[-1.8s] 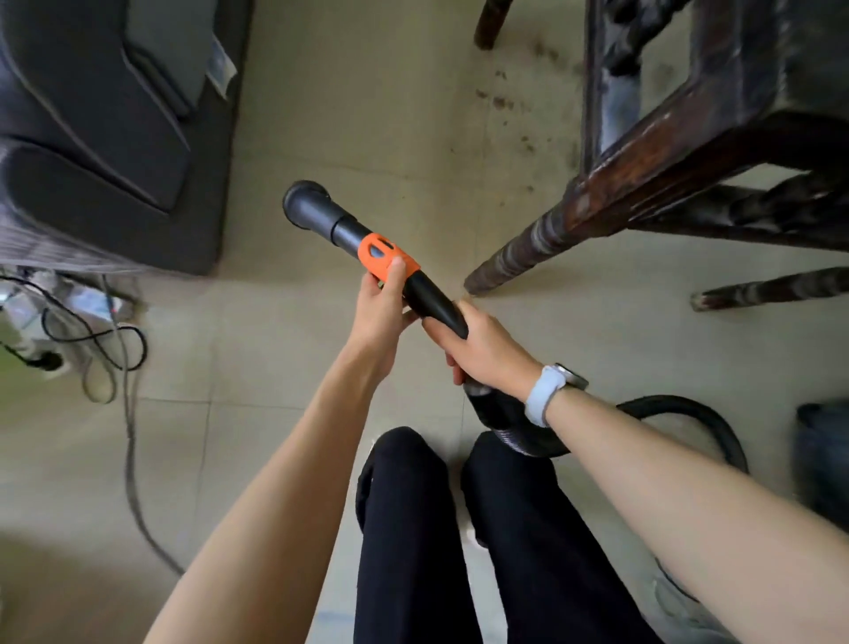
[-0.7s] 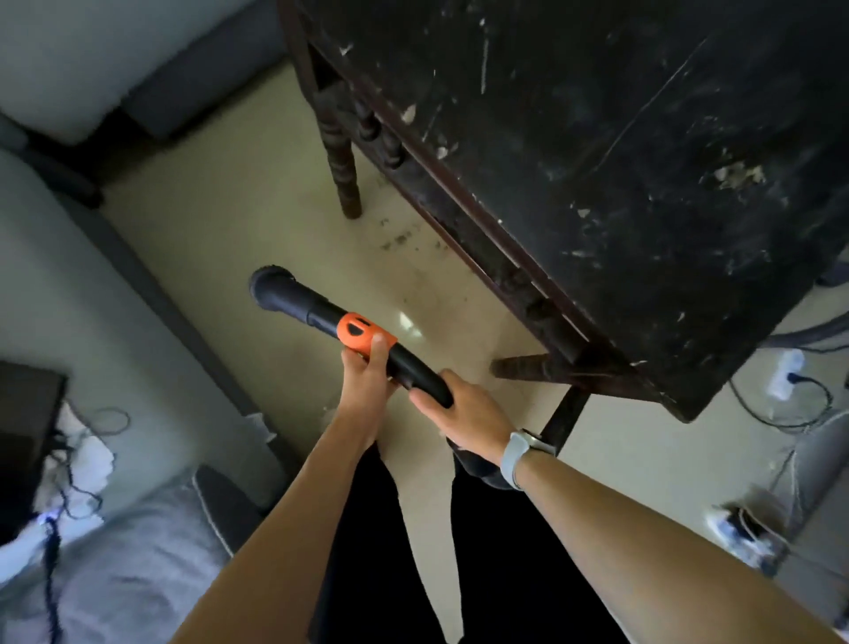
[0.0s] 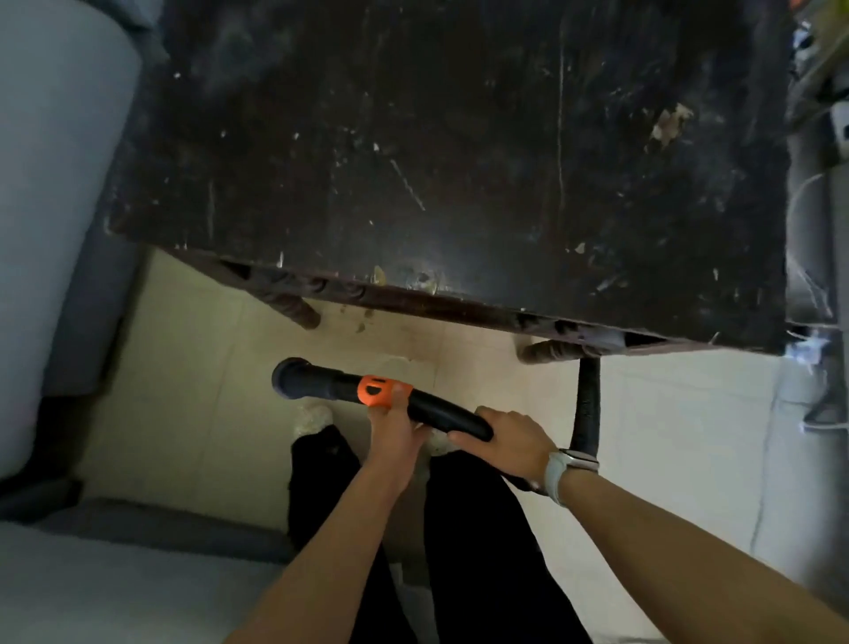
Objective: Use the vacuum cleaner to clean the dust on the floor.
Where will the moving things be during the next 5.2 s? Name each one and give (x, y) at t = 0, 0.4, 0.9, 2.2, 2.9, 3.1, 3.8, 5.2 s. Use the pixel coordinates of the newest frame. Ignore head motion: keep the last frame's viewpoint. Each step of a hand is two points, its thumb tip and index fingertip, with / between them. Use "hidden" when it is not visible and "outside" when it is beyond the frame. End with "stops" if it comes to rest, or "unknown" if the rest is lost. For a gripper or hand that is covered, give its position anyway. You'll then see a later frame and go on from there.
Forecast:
black vacuum hose wand with orange collar and brush nozzle: (390, 394) (384, 420) (387, 454) (410, 410) (447, 428) (432, 421) (425, 418) (449, 444)
left hand: (404, 389)/(401, 387) (401, 429)/(403, 432) (396, 464)/(395, 469) (403, 410)/(401, 410) (369, 408)/(396, 388) stops
right hand: (450, 434)/(474, 432) (400, 495)/(419, 515) (361, 518)/(366, 535) (404, 422)/(418, 426) (438, 434)/(443, 445) (427, 431)/(432, 439) (420, 428)/(426, 436) (443, 448)/(456, 459)

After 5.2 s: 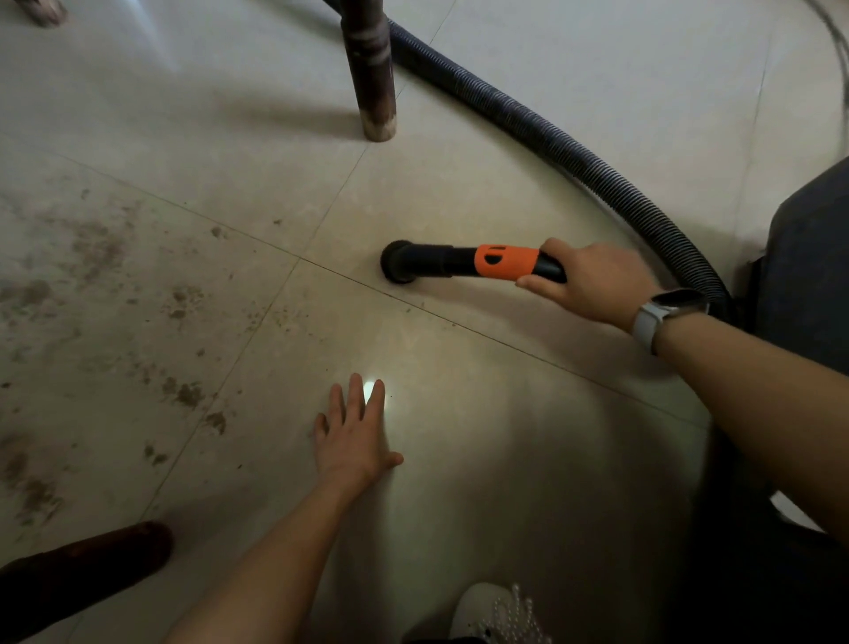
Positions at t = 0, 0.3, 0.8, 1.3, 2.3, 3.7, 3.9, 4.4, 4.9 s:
black vacuum hose wand with orange collar and brush nozzle: (512, 263) (542, 298) (564, 266) (515, 253) (578, 260) (201, 157) (89, 85) outside outside
left hand: (401, 450)/(375, 375) (400, 450)/(375, 375) (402, 449)/(376, 372) (403, 448)/(377, 370) (419, 445)/(405, 402) (191, 144)/(208, 158) (75, 72)/(108, 104) outside outside
right hand: (519, 274)/(547, 258) (553, 303)/(574, 290) (575, 276)/(595, 262) (515, 265)/(546, 266) (567, 273)/(600, 314) (227, 173)/(271, 169) (166, 123)/(215, 123) (19, 164)/(63, 134) (56, 267)/(106, 244)

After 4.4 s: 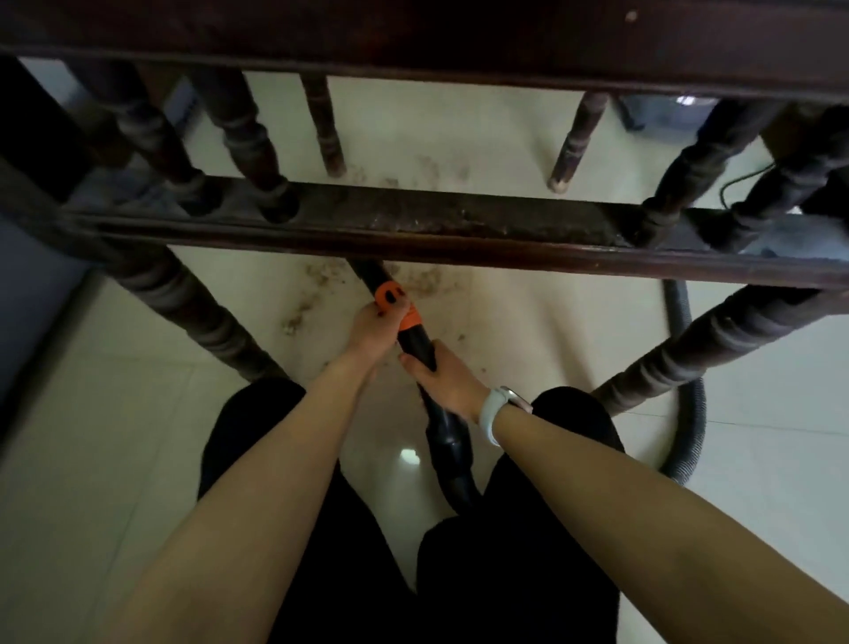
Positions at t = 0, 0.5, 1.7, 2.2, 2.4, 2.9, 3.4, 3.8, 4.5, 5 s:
black vacuum hose wand with orange collar and brush nozzle: (401, 309) (375, 317) (365, 408) (365, 481) (363, 488) (358, 476) (398, 448) (442, 450) (458, 469) (425, 477)
left hand: (405, 294)/(403, 305) (377, 308)/(375, 318) (365, 396)/(364, 408) (362, 469)/(372, 477) (355, 482)/(360, 480) (398, 516)/(422, 508) (478, 475)/(478, 468) (425, 545)/(390, 545) (443, 571)/(384, 566) (444, 570)/(383, 565)
right hand: (399, 356)/(413, 366) (378, 357)/(395, 363) (378, 451)/(389, 455) (380, 519)/(396, 524) (381, 526)/(383, 534) (350, 490)/(362, 483) (395, 459)/(404, 459) (441, 464)/(446, 462) (455, 484)/(452, 478) (424, 492)/(422, 486)

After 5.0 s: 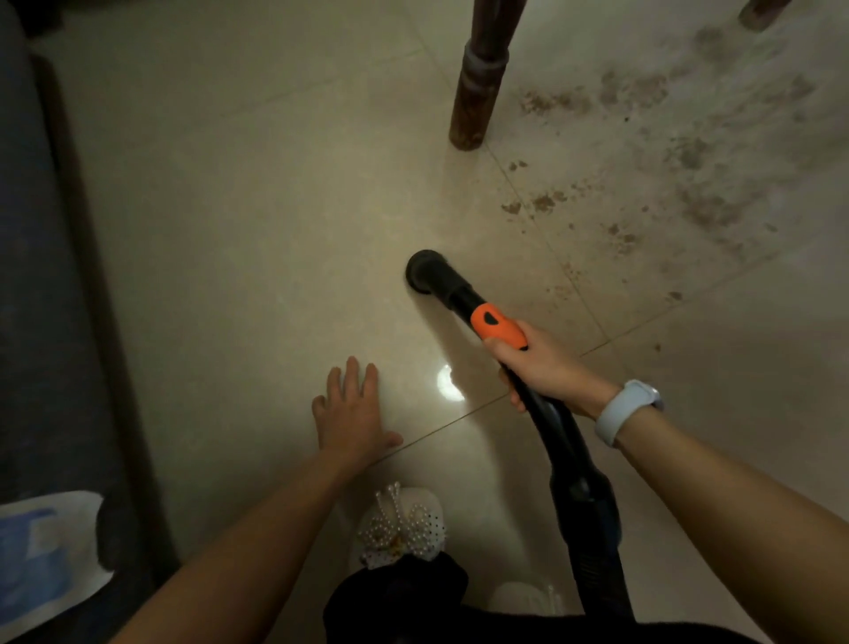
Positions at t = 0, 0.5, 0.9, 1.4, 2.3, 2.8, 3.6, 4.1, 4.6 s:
black vacuum hose wand with orange collar and brush nozzle: (500, 329) (443, 291) (356, 251) (370, 340) (469, 411) (489, 415) (640, 412) (647, 411) (591, 385)
left hand: (403, 430)/(369, 358) (397, 428)/(369, 359) (366, 419)/(346, 362) (344, 428)/(306, 385) (351, 445)/(304, 389) (342, 430)/(304, 389) (531, 400)/(507, 351) (559, 380)/(540, 366) (577, 334)/(571, 344)
right hand: (483, 338)/(485, 335) (430, 301)/(436, 306) (348, 264)/(360, 272) (357, 351)/(366, 351) (456, 430)/(463, 420) (476, 431)/(482, 428) (616, 415)/(617, 421) (619, 411)/(627, 432) (576, 433)/(590, 445)

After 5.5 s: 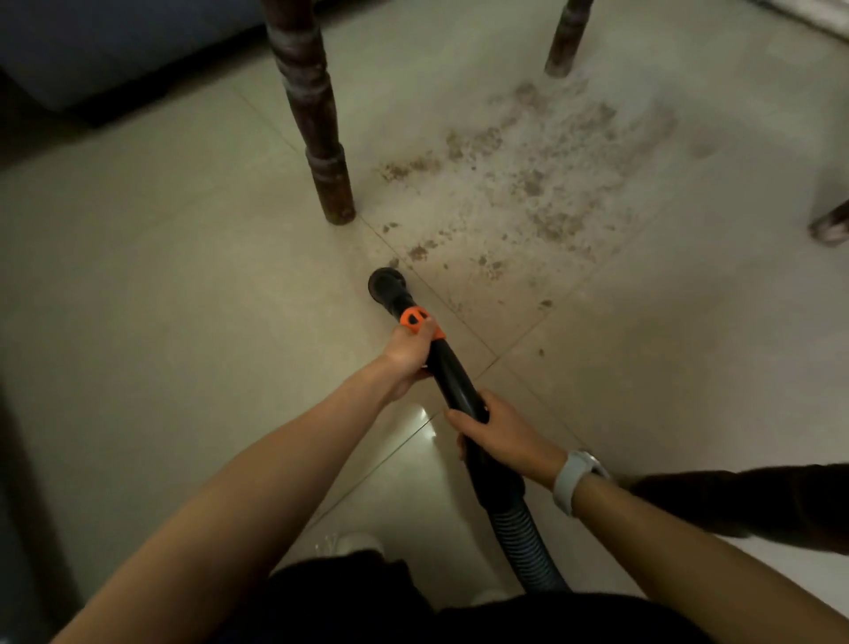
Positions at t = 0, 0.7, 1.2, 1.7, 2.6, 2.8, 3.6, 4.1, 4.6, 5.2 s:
black vacuum hose wand with orange collar and brush nozzle: (423, 325) (360, 256) (383, 274) (394, 311) (384, 236) (383, 227) (415, 278) (439, 292) (405, 252) (408, 273)
left hand: (434, 320)/(436, 332) (380, 259)/(364, 261) (403, 275)/(380, 269) (414, 311)/(396, 306) (401, 238)/(384, 239) (402, 231)/(388, 230) (434, 281)/(413, 270) (457, 295)/(438, 284) (423, 252)/(402, 248) (425, 271)/(411, 266)
right hand: (442, 411)/(455, 410) (377, 320)/(400, 323) (394, 340)/(412, 349) (404, 384)/(429, 391) (389, 294)/(409, 307) (386, 286)/(403, 300) (419, 344)/(435, 354) (443, 358)/(457, 370) (413, 309)/(420, 340) (412, 330)/(425, 350)

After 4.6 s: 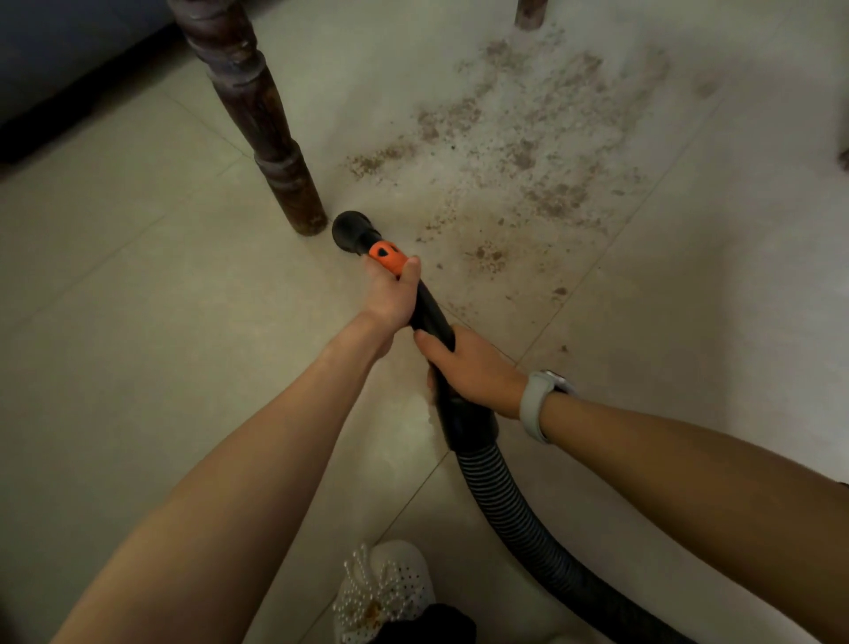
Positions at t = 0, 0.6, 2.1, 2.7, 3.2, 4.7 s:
black vacuum hose wand with orange collar and brush nozzle: (391, 260) (399, 287) (528, 381) (442, 301) (419, 275) (461, 297)
left hand: (412, 256)/(387, 254) (419, 280)/(400, 275) (533, 356)/(522, 367) (441, 285)/(435, 297) (432, 277)/(427, 283) (473, 306)/(471, 313)
right hand: (412, 330)/(425, 365) (415, 357)/(434, 377) (537, 414)/(550, 450) (461, 414)/(476, 398) (444, 412)/(469, 392) (472, 452)/(492, 427)

